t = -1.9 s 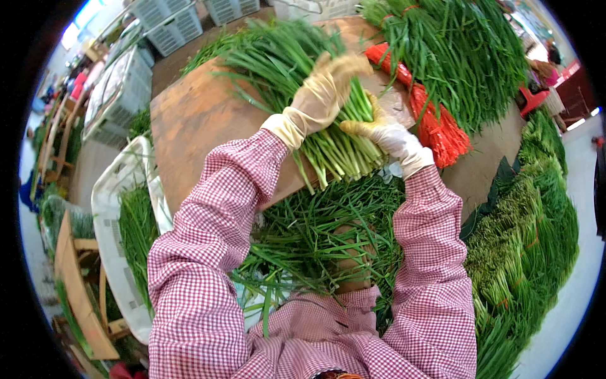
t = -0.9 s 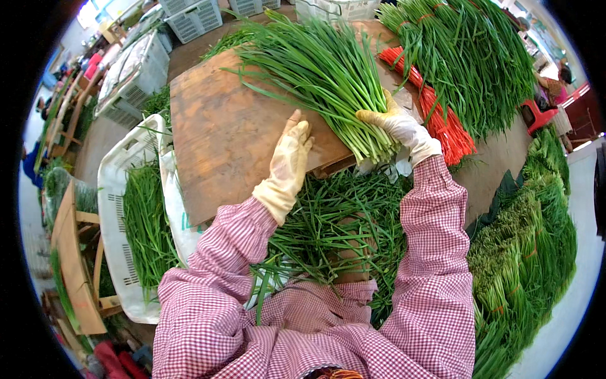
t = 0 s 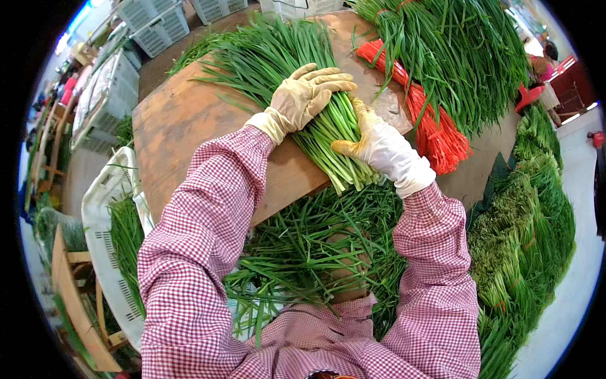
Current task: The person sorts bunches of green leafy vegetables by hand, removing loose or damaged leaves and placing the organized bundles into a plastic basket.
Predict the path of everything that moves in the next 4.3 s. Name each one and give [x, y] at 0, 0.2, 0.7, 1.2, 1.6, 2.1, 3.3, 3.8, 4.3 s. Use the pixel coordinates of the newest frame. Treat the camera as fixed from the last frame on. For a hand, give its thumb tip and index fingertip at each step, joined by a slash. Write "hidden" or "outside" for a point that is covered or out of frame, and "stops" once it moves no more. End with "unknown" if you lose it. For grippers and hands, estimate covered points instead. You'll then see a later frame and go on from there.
bunch of trimmed chives with pale stems: [303, 97] [301, 95] [301, 98] [309, 97] [308, 97] [307, 99] [308, 97] [296, 89] [296, 85]
left hand: [335, 97]/[350, 85] [330, 92]/[344, 88] [341, 94]/[349, 92] [348, 95]/[353, 95] [333, 89]/[344, 88] [341, 86]/[348, 91] [336, 86]/[347, 89] [348, 87]/[359, 85] [309, 315]/[338, 302]
right hand: [337, 146]/[354, 98] [332, 145]/[355, 98] [332, 147]/[355, 100] [389, 148]/[378, 122] [398, 147]/[378, 116] [369, 152]/[376, 134] [400, 169]/[423, 136] [334, 141]/[362, 96] [339, 126]/[369, 86]

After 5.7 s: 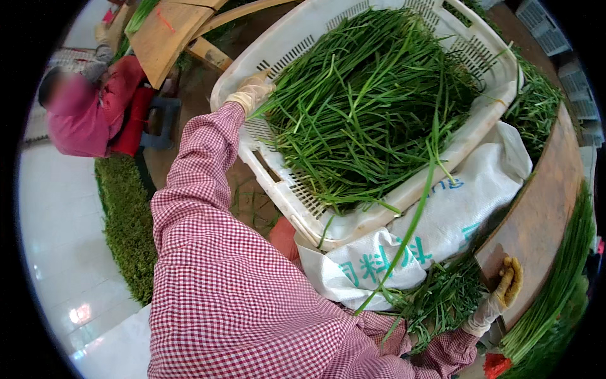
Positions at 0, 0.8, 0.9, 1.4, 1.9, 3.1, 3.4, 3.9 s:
bunch of loose untrimmed chives: hidden [325, 73] [326, 74] [319, 80] [323, 78] [319, 75] [342, 74] [335, 65]
left hand: [275, 86]/[268, 72] [288, 105]/[271, 101] [286, 108]/[269, 101] [280, 115]/[266, 109] [288, 117]/[272, 112] [280, 117]/[271, 117] [279, 117]/[273, 113] [281, 94]/[276, 96]
right hand: [508, 273]/[513, 260] [507, 279]/[511, 267] [507, 281]/[511, 269] [511, 279]/[515, 268] [510, 281]/[514, 271] [502, 270]/[508, 260] [497, 267]/[502, 260] [500, 248]/[506, 239]

